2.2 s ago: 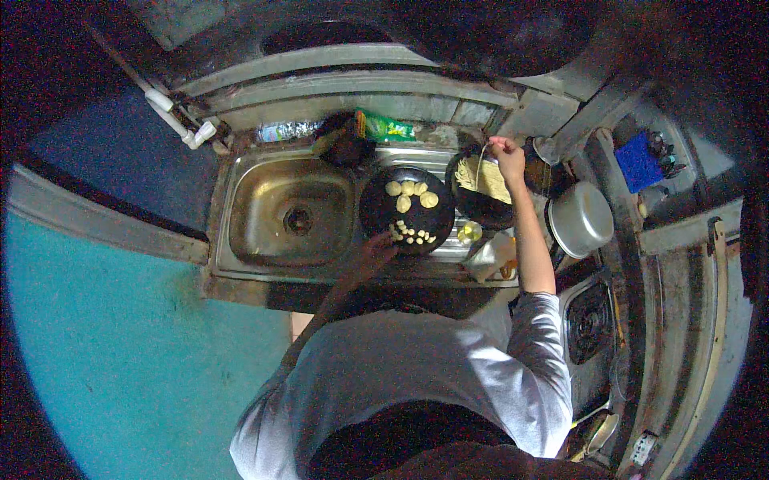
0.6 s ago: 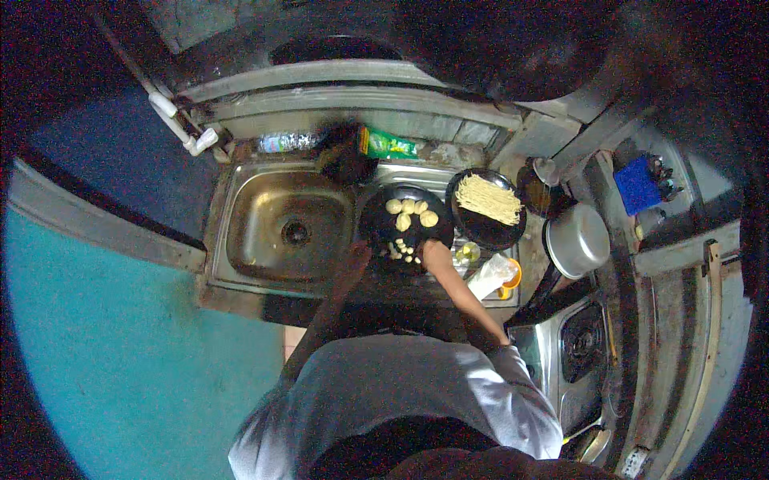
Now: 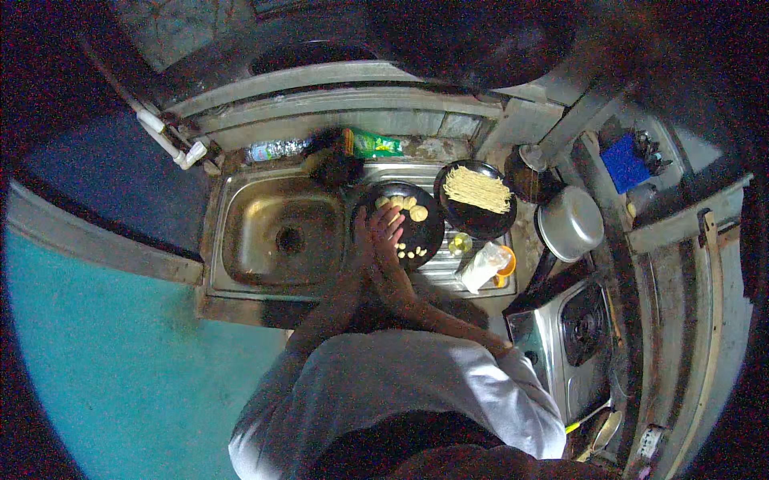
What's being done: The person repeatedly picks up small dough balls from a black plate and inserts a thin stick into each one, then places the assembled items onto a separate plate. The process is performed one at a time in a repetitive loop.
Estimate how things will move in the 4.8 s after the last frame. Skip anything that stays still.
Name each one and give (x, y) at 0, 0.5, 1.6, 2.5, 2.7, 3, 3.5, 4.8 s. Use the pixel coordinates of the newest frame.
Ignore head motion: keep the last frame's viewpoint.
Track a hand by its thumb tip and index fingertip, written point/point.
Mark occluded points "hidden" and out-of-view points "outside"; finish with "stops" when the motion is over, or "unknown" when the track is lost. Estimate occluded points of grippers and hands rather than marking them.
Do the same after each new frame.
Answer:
left hand: (362, 212)/(391, 207) (391, 234)/(407, 226) (403, 238)/(415, 235) (385, 229)/(395, 233) (393, 245)/(400, 250) (396, 252)/(401, 253) (393, 247)/(402, 247) (394, 255)/(396, 242)
right hand: (375, 261)/(376, 237) (422, 189)/(398, 187) (429, 198)/(402, 201) (396, 245)/(392, 242) (403, 241)/(398, 244) (406, 241)/(399, 238) (405, 244)/(398, 240) (406, 250)/(399, 254)

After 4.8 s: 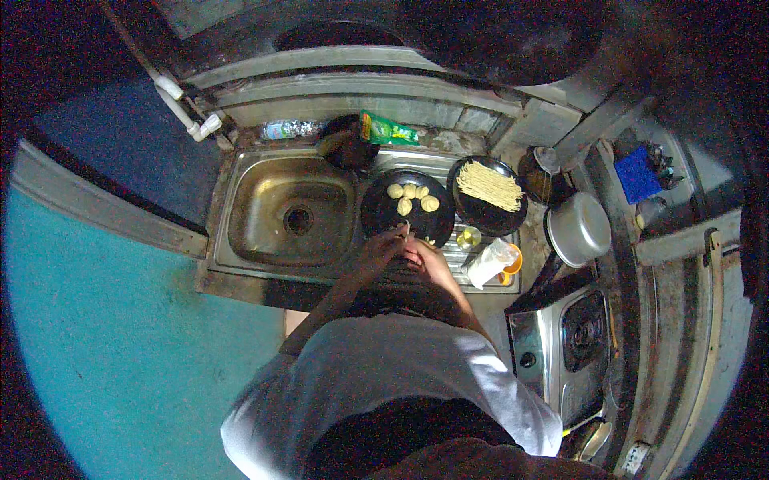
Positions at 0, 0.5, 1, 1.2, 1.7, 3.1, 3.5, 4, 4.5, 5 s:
small piece of pale dough: (406, 234) (405, 246) (411, 246) (413, 248) (411, 242) (402, 244) (407, 249) (409, 249) (404, 244) (405, 251)
left hand: (402, 243)/(405, 230) (405, 256)/(398, 239) (405, 256)/(400, 241) (406, 260)/(402, 249) (405, 250)/(402, 246) (404, 254)/(404, 241) (402, 252)/(401, 249) (405, 255)/(402, 253) (399, 247)/(402, 242) (399, 257)/(396, 244)

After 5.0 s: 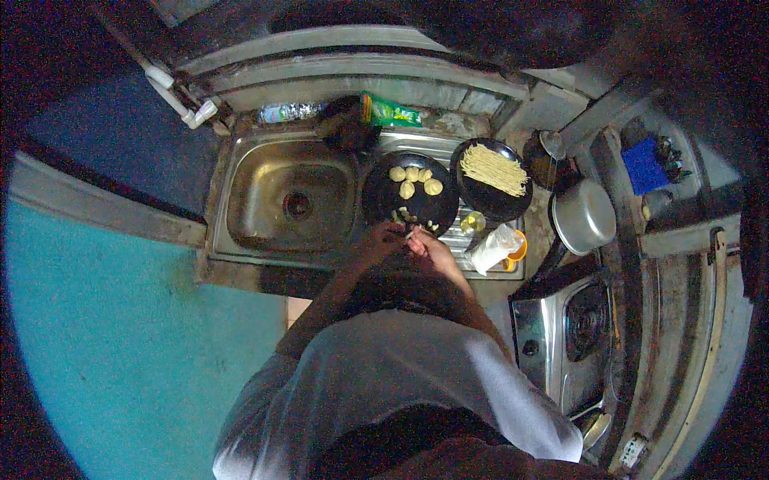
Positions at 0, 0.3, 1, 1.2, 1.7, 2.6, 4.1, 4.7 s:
left hand: (402, 242)/(399, 228) (404, 244)/(400, 231) (405, 245)/(399, 233) (404, 242)/(398, 233) (409, 230)/(409, 222) (407, 236)/(405, 228) (411, 238)/(405, 231) (402, 223)/(411, 222)
right hand: (417, 230)/(411, 229) (423, 229)/(418, 228) (423, 227)/(424, 222) (427, 224)/(426, 220) (428, 226)/(425, 220) (421, 226)/(421, 224) (425, 224)/(421, 223) (431, 221)/(416, 226)

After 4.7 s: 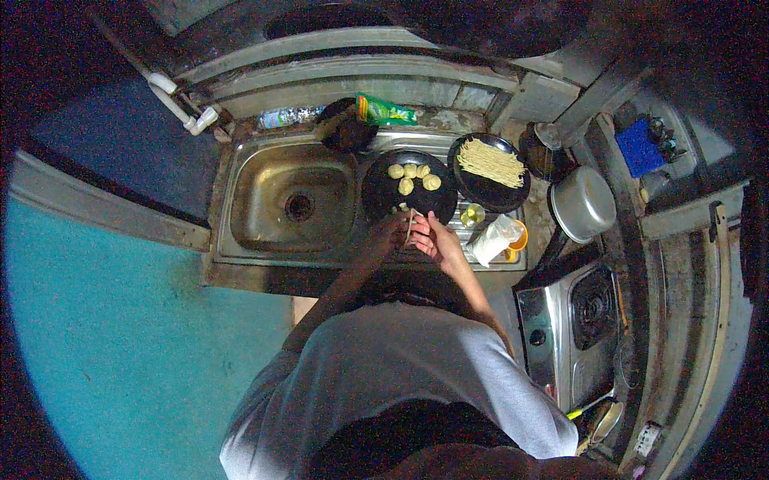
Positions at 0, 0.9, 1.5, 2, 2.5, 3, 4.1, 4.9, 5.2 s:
small piece of pale dough: (410, 228) (409, 226) (416, 227) (419, 223) (424, 210) (426, 209) (483, 167) (490, 153) (477, 139)
left hand: (402, 218)/(411, 217) (396, 223)/(402, 227) (413, 229)/(414, 224) (415, 231)/(410, 227) (419, 223)/(413, 219) (420, 222)/(417, 211) (397, 240)/(390, 220) (398, 247)/(391, 223) (396, 247)/(389, 226)
right hand: (431, 214)/(416, 220) (417, 227)/(416, 219) (420, 222)/(421, 220) (425, 213)/(423, 215) (431, 200)/(430, 192) (437, 199)/(433, 189) (513, 164)/(516, 167) (504, 140)/(505, 140) (492, 125)/(491, 120)

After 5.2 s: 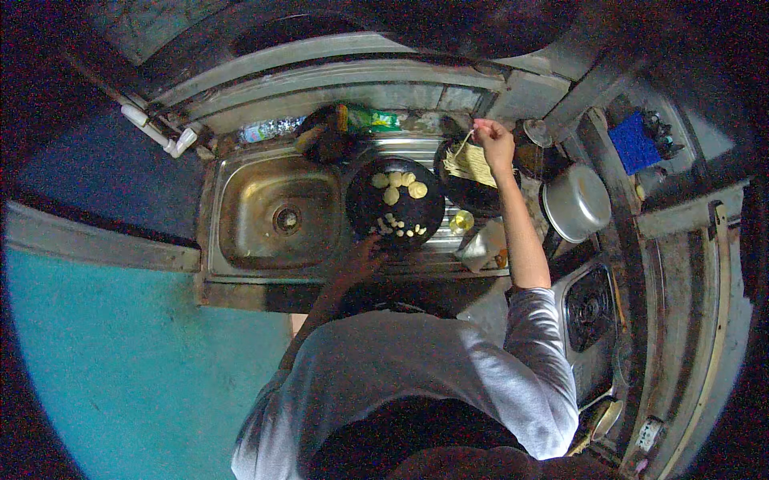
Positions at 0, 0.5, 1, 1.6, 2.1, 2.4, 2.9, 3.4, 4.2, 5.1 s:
small piece of pale dough: (464, 143) (489, 176) hidden hidden hidden hidden hidden hidden hidden hidden
small piece of pale dough: (423, 232) (423, 232) (423, 232) hidden hidden hidden hidden hidden (401, 218) (405, 222)
left hand: (385, 257)/(378, 236) (386, 257)/(376, 236) (385, 258)/(374, 237) (378, 248)/(374, 231) (364, 211)/(382, 214) (386, 194)/(393, 187) (389, 211)/(391, 200) (411, 222)/(408, 203) (401, 223)/(373, 191) (400, 232)/(394, 220)
right hand: (479, 127)/(478, 122) (511, 168)/(513, 170) (515, 182)/(516, 181) (420, 225)/(419, 223) (396, 219)/(396, 209) (387, 219)/(374, 210) (407, 201)/(381, 201) (423, 199)/(395, 197) (405, 225)/(399, 219) (411, 217)/(407, 215)

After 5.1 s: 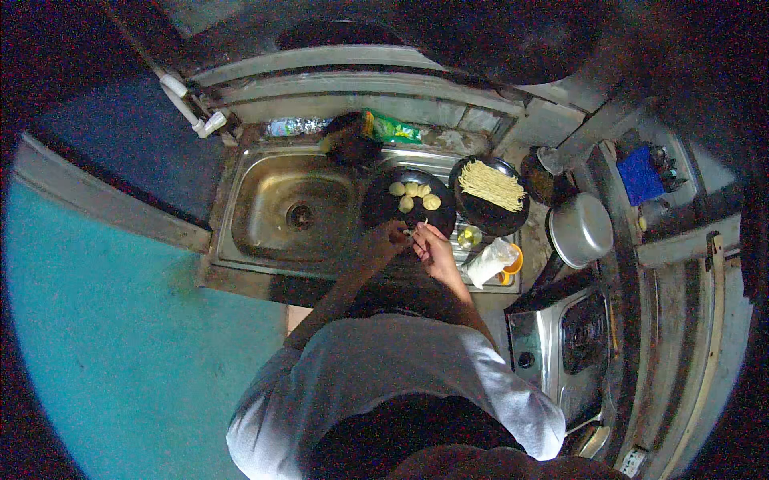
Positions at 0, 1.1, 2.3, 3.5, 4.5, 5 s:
small piece of pale dough: (417, 229) (409, 244) (401, 244) (414, 241) stops
left hand: (411, 238)/(405, 227) (403, 244)/(398, 235) (395, 249)/(392, 248) (399, 253)/(396, 253) (397, 256)/(387, 232) (399, 254)/(396, 251)
right hand: (422, 225)/(419, 223) (420, 229)/(416, 244) (414, 241)/(408, 235) (414, 240)/(418, 229) stops

